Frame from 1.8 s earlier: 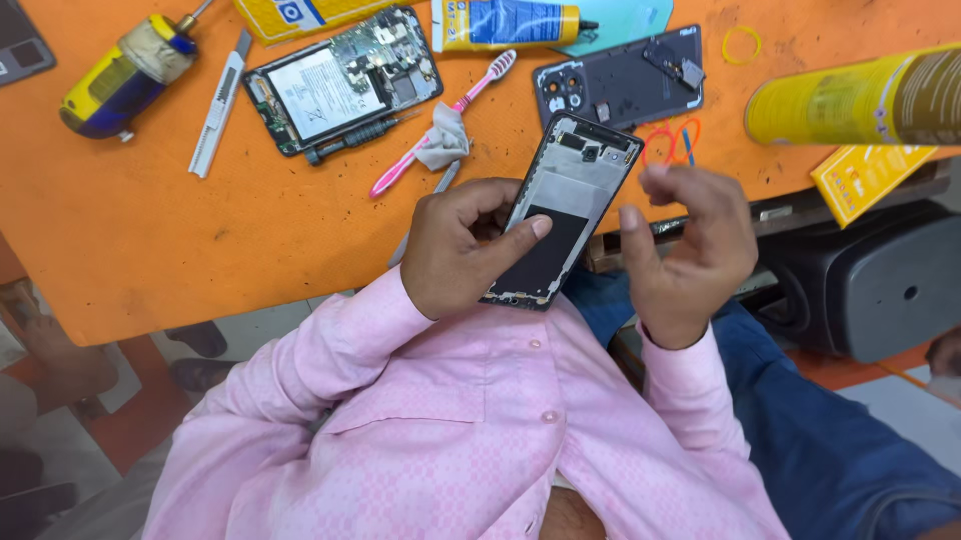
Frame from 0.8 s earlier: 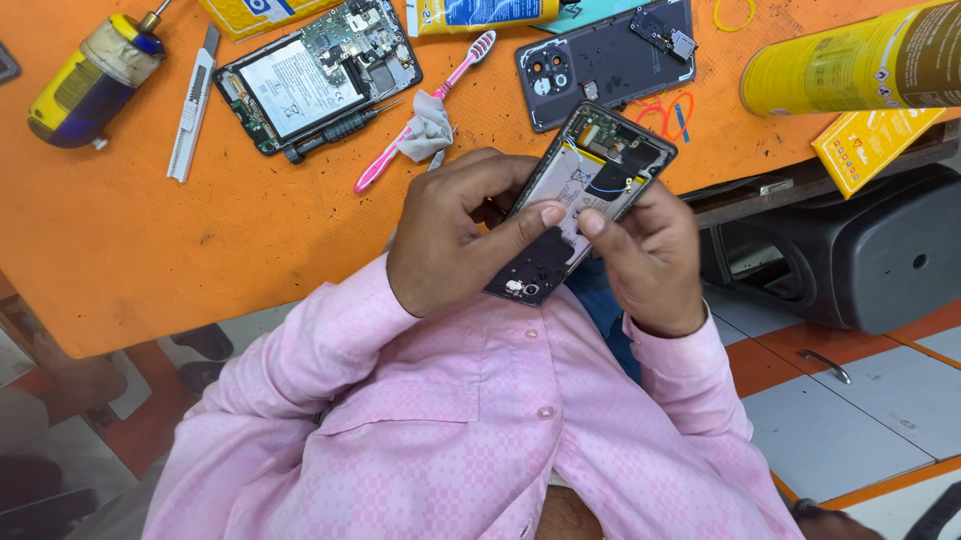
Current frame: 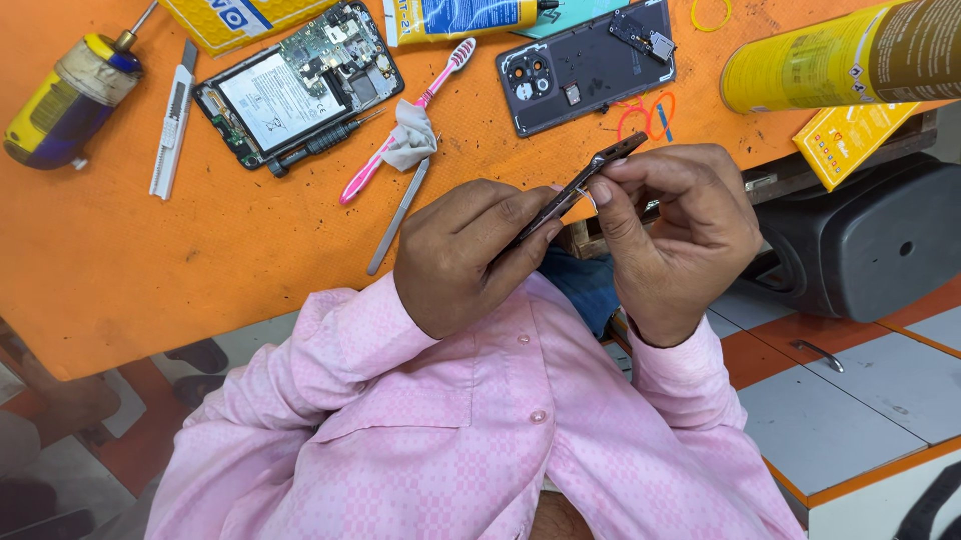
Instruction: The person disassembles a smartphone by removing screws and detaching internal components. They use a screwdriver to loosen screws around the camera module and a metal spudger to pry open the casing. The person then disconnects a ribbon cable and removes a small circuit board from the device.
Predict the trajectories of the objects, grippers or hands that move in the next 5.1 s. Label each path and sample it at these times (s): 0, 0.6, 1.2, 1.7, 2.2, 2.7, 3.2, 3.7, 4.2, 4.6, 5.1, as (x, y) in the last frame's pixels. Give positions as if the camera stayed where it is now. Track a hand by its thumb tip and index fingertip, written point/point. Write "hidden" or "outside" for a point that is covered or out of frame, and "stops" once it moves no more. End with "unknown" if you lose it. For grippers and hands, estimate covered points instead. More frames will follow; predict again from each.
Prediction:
opened smartphone with white battery and black camera section: (571, 195) (568, 191) (566, 206) (583, 208) (587, 206) (578, 218) (575, 221) (579, 217) (571, 220) (562, 232) (567, 234)
small green circuit board: hidden hidden (601, 151) (607, 155) (612, 160) (618, 164) (612, 159) (618, 174) (609, 172) stops
left hand: (551, 233)/(551, 192) (548, 226)/(546, 187) (554, 232)/(551, 193) (565, 243)/(564, 205) (563, 247)/(566, 204) (563, 241)/(558, 204) (562, 244)/(558, 206) (564, 248)/(561, 207) (558, 250)/(557, 217) (552, 248)/(554, 213) (552, 253)/(557, 221)
right hand: (598, 178)/(620, 179) (591, 201)/(617, 196) (571, 202)/(582, 184) (610, 193)/(639, 189) (615, 196)/(642, 188) (605, 195)/(632, 187) (596, 199)/(606, 190) (631, 181)/(652, 185) (623, 202)/(634, 186) (631, 182)/(643, 182) (635, 206)/(633, 191)

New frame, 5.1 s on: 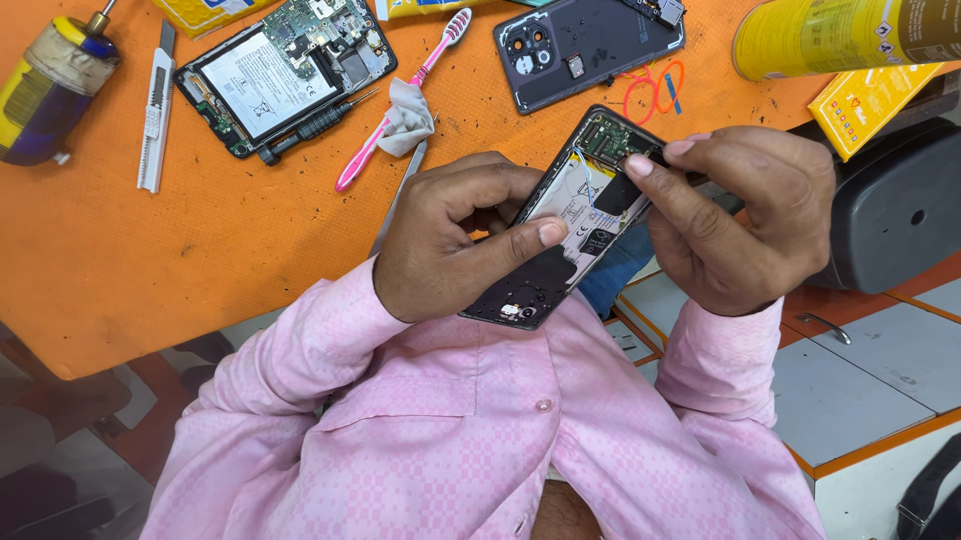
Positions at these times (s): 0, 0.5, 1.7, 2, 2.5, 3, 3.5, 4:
opened smartphone with white battery and black camera section: (568, 214) (576, 240) (584, 233) (588, 232) (595, 237) stops
metal tweezers: (401, 189) (401, 189) (409, 170) (396, 124) (507, 213) (533, 239) (519, 225) (484, 200)
small green circuit board: (610, 141) (597, 173) (607, 174) (606, 173) (614, 185) (612, 190) (619, 180) (617, 188)
left hand: (552, 235)/(557, 201) (567, 254)/(567, 226) (404, 187)/(386, 161) (434, 146)/(419, 130) (558, 221)/(545, 182) (578, 226)/(580, 189) (567, 220)/(570, 187) (532, 210)/(513, 177)
right hand: (641, 183)/(638, 167) (628, 176)/(566, 142) (602, 188)/(578, 161) (596, 190)/(576, 157) (600, 206)/(584, 166) (596, 210)/(580, 171) (607, 201)/(590, 165) (603, 210)/(581, 170)

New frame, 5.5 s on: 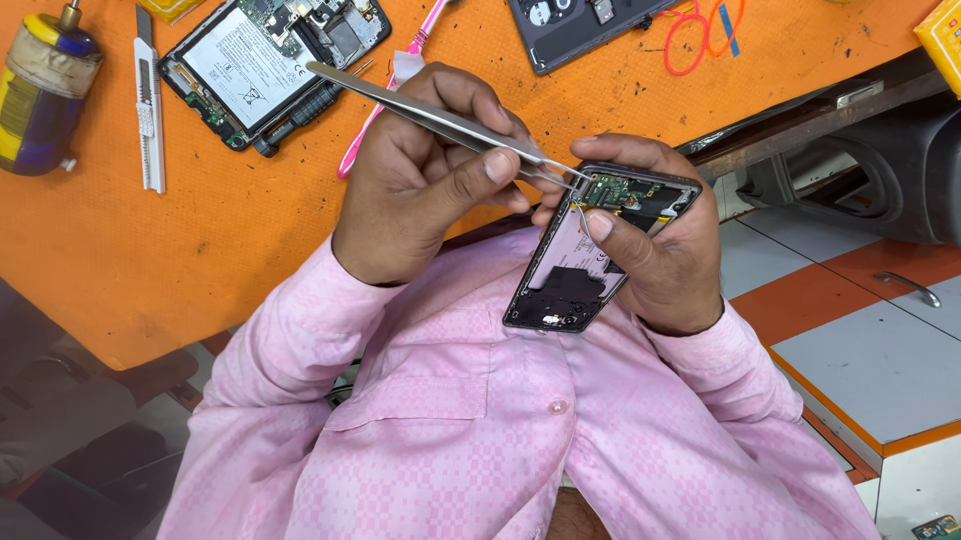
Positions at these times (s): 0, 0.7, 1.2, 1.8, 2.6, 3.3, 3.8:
opened smartphone with white battery and black camera section: (595, 247) (593, 238) (593, 239) (582, 239) (583, 236) (486, 185) (532, 150)
metal tweezers: (451, 125) (448, 114) (427, 161) (427, 161) (427, 161) hidden hidden
small green circuit board: (614, 192) (612, 169) (618, 170) (615, 169) (680, 179) (722, 9) (655, 41)
left hand: (501, 156)/(489, 124) (463, 149)/(471, 119) (583, 234)/(558, 207) (581, 235)/(546, 212) (577, 226)/(547, 204) (446, 167)/(428, 160) (472, 149)/(459, 92)
right hand: (589, 217)/(587, 147) (599, 205)/(585, 133) (649, 193)/(659, 120) (635, 175)/(642, 157) (694, 167)/(711, 181) (729, 34)/(737, 23) (670, 71)/(684, 44)

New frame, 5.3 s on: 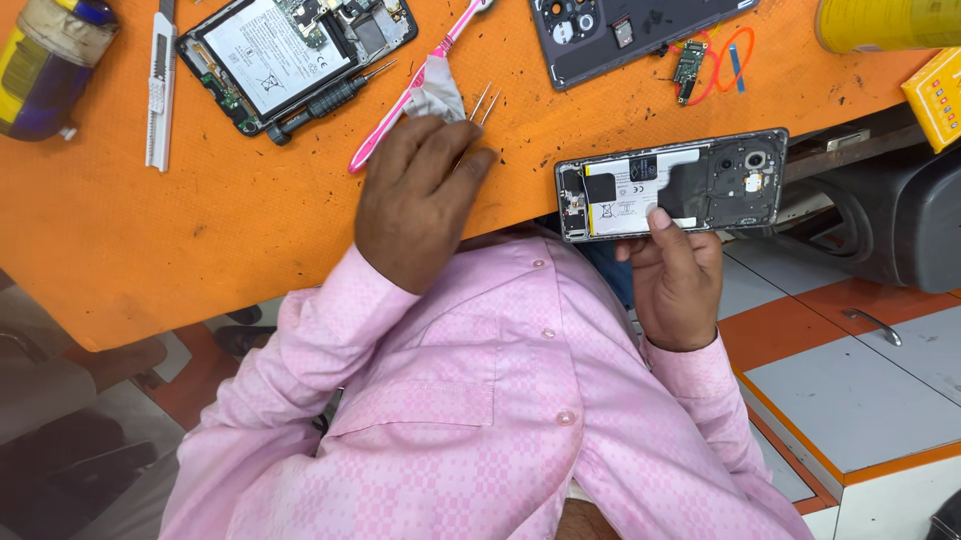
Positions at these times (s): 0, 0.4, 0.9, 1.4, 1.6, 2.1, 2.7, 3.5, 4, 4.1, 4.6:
opened smartphone with white battery and black camera section: (671, 186) (587, 180) (552, 172) (530, 161) (530, 161) (530, 161) (534, 154) (572, 138) stops
metal tweezers: (471, 127) (424, 141) stops
yellow and blue rotary tool with metal shaft: (53, 66) (53, 66) (53, 66) (53, 66) (53, 66) (14, 106) (404, 278) (375, 261) (376, 254) (377, 252) (394, 235)
left hand: (475, 181)/(485, 151) (527, 236)/(518, 153) (522, 236)/(537, 136) (408, 156)/(397, 111) (126, 91)/(79, 62) (26, 165)/(37, 150) (383, 302)/(398, 238) (355, 294)/(406, 230) (361, 289)/(406, 225) (361, 288)/(406, 225) (379, 282)/(422, 217)
right hand: (661, 212)/(642, 198) (567, 212)/(559, 185) (576, 232)/(551, 211) (585, 252)/(564, 229) (594, 253)/(589, 233) (567, 212)/(581, 184) (544, 200)/(514, 154) (494, 209)/(528, 145) (493, 210)/(533, 142) (493, 210)/(538, 138) (503, 216)/(563, 152)

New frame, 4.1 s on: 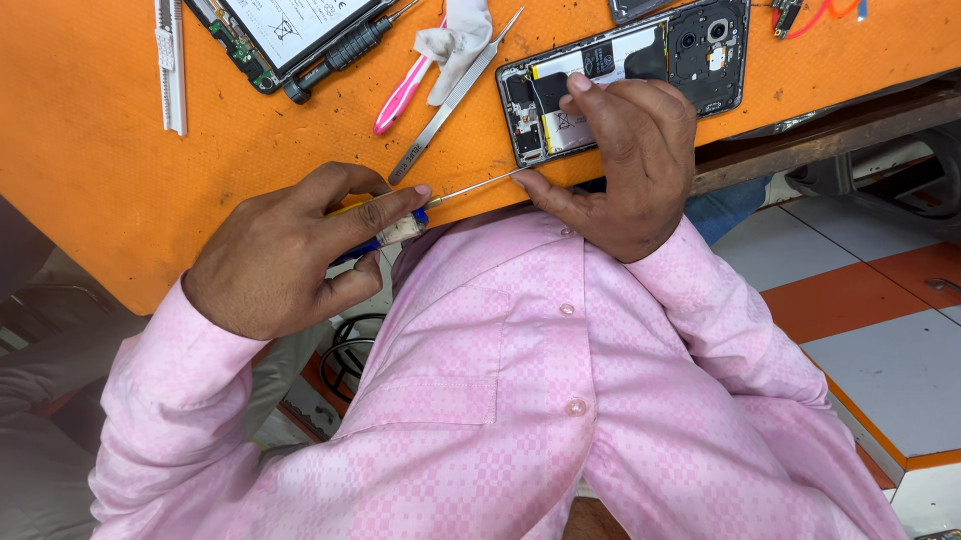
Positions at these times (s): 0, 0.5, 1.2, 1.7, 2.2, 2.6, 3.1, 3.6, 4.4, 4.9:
yellow and blue rotary tool with metal shaft: (368, 237) (389, 215) (408, 209) (453, 197) (481, 190) (520, 179) (581, 163) (638, 150) (682, 134) (588, 164)
left hand: (375, 265)/(423, 193) (395, 259)/(440, 184) (401, 262)/(447, 184) (427, 254)/(482, 181) (438, 253)/(492, 175) (467, 247)/(525, 169) (510, 241)/(573, 155) (545, 232)/(619, 145) (580, 214)/(651, 131) (501, 246)/(559, 155)
right hand: (525, 173)/(581, 83) (537, 180)/(613, 100) (572, 175)/(657, 95) (620, 163)/(765, 87) (634, 149)/(791, 69) (633, 150)/(794, 67) (639, 145)/(810, 66) (662, 133)/(845, 56) (688, 99)/(908, 3) (675, 115)/(861, 20)

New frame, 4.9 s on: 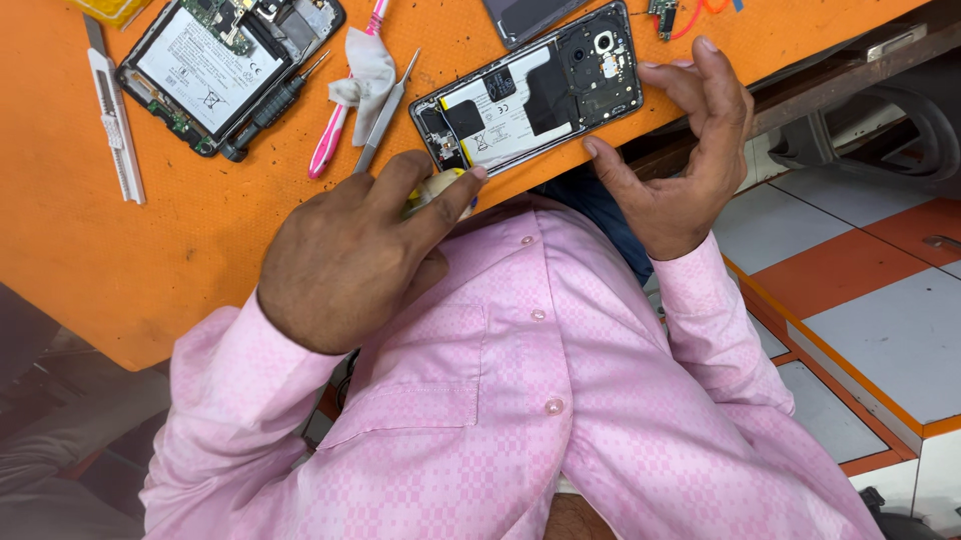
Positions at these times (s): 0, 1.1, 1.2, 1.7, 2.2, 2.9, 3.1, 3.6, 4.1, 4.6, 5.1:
opened smartphone with white battery and black camera section: (529, 93) (529, 93) (529, 93) (529, 93) (529, 93) (529, 93) (529, 93) (510, 110) (490, 98) stops
yellow and blue rotary tool with metal shaft: (429, 198) (337, 253) (341, 252) (381, 231) (440, 195) (455, 211) (355, 217) (267, 219) (284, 209) (437, 268) (457, 268)
left hand: (436, 269)/(469, 181) (359, 314)/(370, 238) (363, 311)/(375, 236) (394, 299)/(419, 213) (444, 267)/(482, 178) (471, 250)/(507, 160) (411, 242)/(380, 148) (321, 223)/(250, 139) (330, 216)/(273, 137) (443, 298)/(468, 211) (460, 297)/(492, 213)
right hand: (579, 128)/(703, 28) (590, 141)/(704, 64) (588, 143)/(699, 66) (584, 148)/(695, 68) (587, 149)/(694, 69) (582, 154)/(694, 62) (533, 166)/(568, 71) (485, 168)/(446, 59) (436, 150)/(449, 17) (573, 170)/(656, 48) (573, 173)/(642, 59)

